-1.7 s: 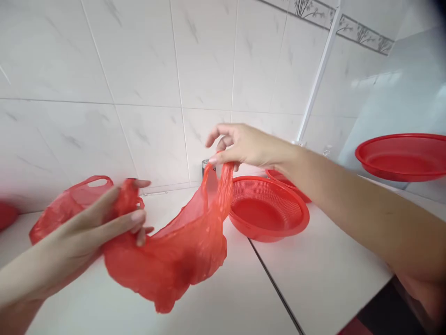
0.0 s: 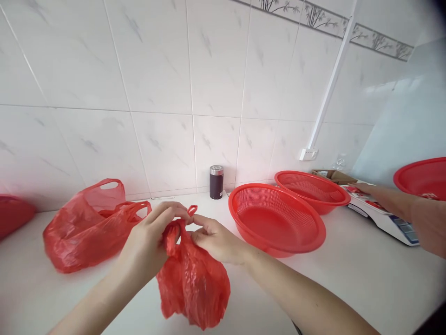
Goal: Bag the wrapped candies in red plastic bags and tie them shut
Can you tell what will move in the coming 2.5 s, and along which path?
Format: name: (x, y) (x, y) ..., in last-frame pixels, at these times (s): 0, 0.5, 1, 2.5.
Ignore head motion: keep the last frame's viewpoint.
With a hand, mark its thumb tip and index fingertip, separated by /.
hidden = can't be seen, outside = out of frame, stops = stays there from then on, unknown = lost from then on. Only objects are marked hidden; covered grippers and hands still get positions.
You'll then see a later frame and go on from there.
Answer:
small red plastic bag of candies: (194, 282) (175, 287) (170, 299) (188, 264)
left hand: (170, 229)/(187, 222) (159, 264)/(173, 235) (144, 272)/(156, 272) (176, 254)/(177, 239)
right hand: (185, 236)/(174, 226) (186, 220)/(184, 238) (189, 238)/(182, 242) (205, 226)/(204, 233)

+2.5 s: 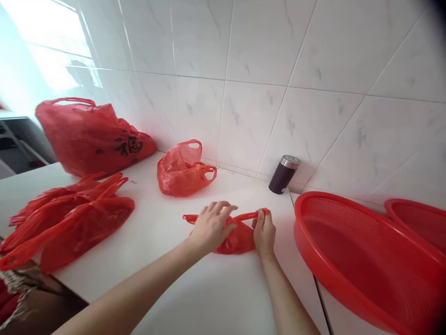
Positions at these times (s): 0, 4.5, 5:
translucent red plastic bag: (183, 173) (181, 156) (189, 170)
small red plastic bag: hidden (196, 209) (243, 184)
left hand: (229, 222)/(232, 209) (154, 115)/(166, 123) unknown
right hand: (261, 212)/(256, 218) (197, 215)/(199, 202) (276, 184)/(271, 177)

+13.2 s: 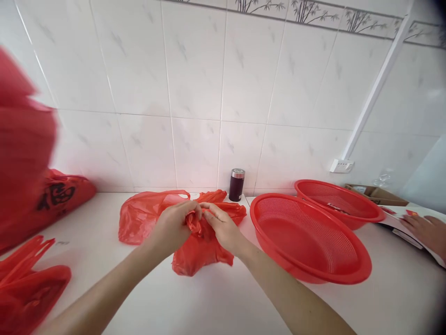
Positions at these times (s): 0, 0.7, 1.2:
small red plastic bag: (201, 247) (195, 262) (197, 268)
left hand: (189, 226)/(198, 224) (154, 255)/(160, 257) (187, 249)/(190, 243)
right hand: (202, 209)/(194, 207) (228, 234)/(228, 244) (207, 248)/(209, 246)

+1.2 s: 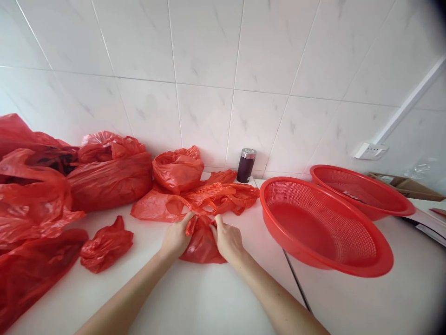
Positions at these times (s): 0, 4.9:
small red plastic bag: (202, 242) (163, 210)
left hand: (193, 224)/(196, 219) (99, 141)/(73, 133)
right hand: (213, 225)/(214, 224) (160, 206)/(157, 193)

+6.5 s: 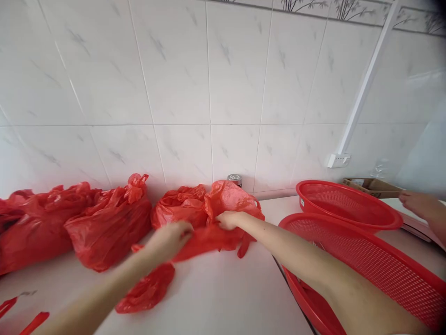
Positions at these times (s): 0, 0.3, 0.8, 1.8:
translucent red plastic bag: (203, 242) (184, 170) (176, 193) (176, 193)
small red plastic bag: (146, 288) (146, 288) (142, 288) outside
bunch of empty red plastic bags: (234, 207) (234, 210) (237, 216) (237, 223)
left hand: (186, 236)/(189, 237) (176, 186)/(178, 181) (146, 275)/(150, 260) (214, 277)/(216, 279)
right hand: (217, 228)/(218, 226) (219, 201)/(218, 203) (209, 230)/(214, 223) (227, 325)/(221, 306)

